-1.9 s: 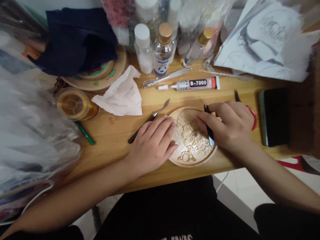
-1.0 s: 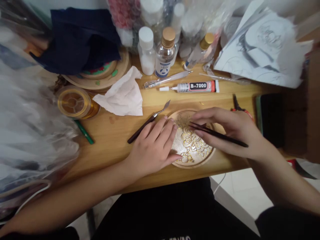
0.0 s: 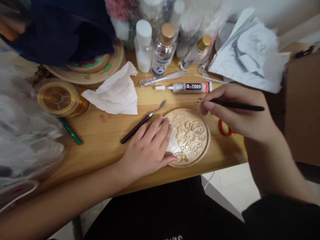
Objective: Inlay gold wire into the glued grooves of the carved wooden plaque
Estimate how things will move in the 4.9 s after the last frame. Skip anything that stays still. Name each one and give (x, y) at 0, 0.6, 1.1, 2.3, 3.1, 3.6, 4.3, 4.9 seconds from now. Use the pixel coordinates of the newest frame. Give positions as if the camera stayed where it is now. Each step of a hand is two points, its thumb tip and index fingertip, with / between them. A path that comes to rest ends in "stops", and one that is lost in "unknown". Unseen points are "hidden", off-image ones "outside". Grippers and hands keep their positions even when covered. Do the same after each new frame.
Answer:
black tweezers: (231, 105) (211, 128) (217, 129) (197, 126) (197, 123) (197, 122) (196, 119) (196, 125)
right hand: (203, 107)/(203, 106) (201, 121)/(197, 124) (196, 128)/(196, 128) (185, 131)/(176, 129) (183, 130)/(175, 128) (184, 129)/(177, 127) (185, 129)/(177, 124) (184, 130)/(175, 128)

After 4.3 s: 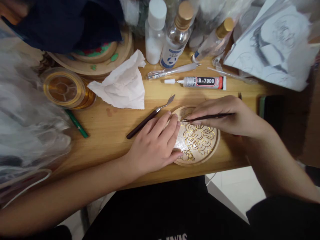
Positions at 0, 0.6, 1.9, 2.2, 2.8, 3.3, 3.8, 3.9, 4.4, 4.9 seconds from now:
black tweezers: (208, 117) (208, 123) (213, 122) (213, 122) (199, 123) (197, 122) (198, 122) (198, 123) (198, 123) (239, 136)
left hand: (181, 148)/(178, 123) (181, 148)/(179, 124) (181, 147)/(179, 125) (181, 149)/(179, 125) (181, 148)/(179, 125) (180, 148)/(179, 125) (179, 146)/(179, 125) (179, 146)/(179, 124) (182, 153)/(180, 124) (183, 156)/(180, 123)
right hand: (194, 127)/(186, 122) (193, 128)/(184, 126) (203, 118)/(200, 117) (203, 116)/(199, 118) (193, 118)/(191, 114) (186, 119)/(196, 116) (186, 115)/(193, 116) (186, 115)/(193, 116) (185, 116)/(193, 115) (232, 123)/(199, 124)

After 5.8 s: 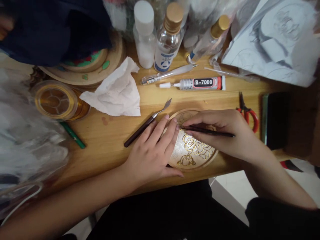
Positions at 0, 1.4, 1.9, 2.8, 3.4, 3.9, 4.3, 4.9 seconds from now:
black tweezers: (207, 131) (201, 144) (248, 140) (224, 145) (212, 155) (198, 168) (212, 164) (232, 149)
right hand: (189, 133)/(180, 128) (184, 135)/(181, 134) (223, 124)/(217, 118) (206, 140)/(204, 136) (196, 148)/(197, 147) (181, 156)/(183, 158) (190, 155)/(191, 153) (206, 137)/(209, 132)

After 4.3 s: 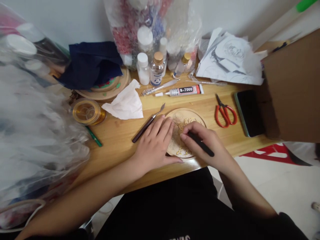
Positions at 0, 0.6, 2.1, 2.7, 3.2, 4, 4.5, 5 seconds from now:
black tweezers: (199, 142) (210, 128) (192, 125) (190, 130) (194, 130) (190, 130) (198, 131) (210, 133)
right hand: (183, 138)/(184, 138) (192, 123)/(193, 120) (179, 124)/(175, 122) (178, 125)/(175, 124) (180, 126)/(178, 124) (177, 123)/(176, 126) (183, 124)/(183, 123) (193, 128)/(192, 127)

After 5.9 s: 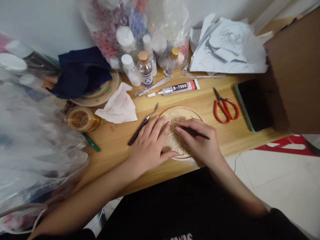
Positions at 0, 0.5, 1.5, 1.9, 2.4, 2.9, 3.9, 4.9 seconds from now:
black tweezers: (192, 131) (188, 129) (190, 129) (190, 129) (189, 126) (183, 115) (194, 121) (192, 122)
right hand: (177, 129)/(175, 126) (176, 127)/(172, 124) (176, 127)/(173, 123) (176, 127)/(173, 124) (175, 127)/(171, 124) (175, 123)/(165, 125) (178, 124)/(173, 121) (176, 124)/(174, 123)

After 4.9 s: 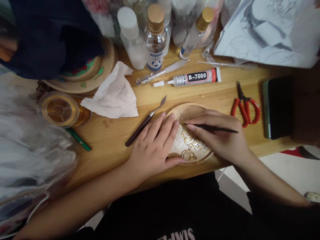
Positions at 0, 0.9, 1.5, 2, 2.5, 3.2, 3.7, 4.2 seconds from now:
black tweezers: (211, 128) (210, 128) (209, 133) (212, 135) (210, 135) (210, 137) stops

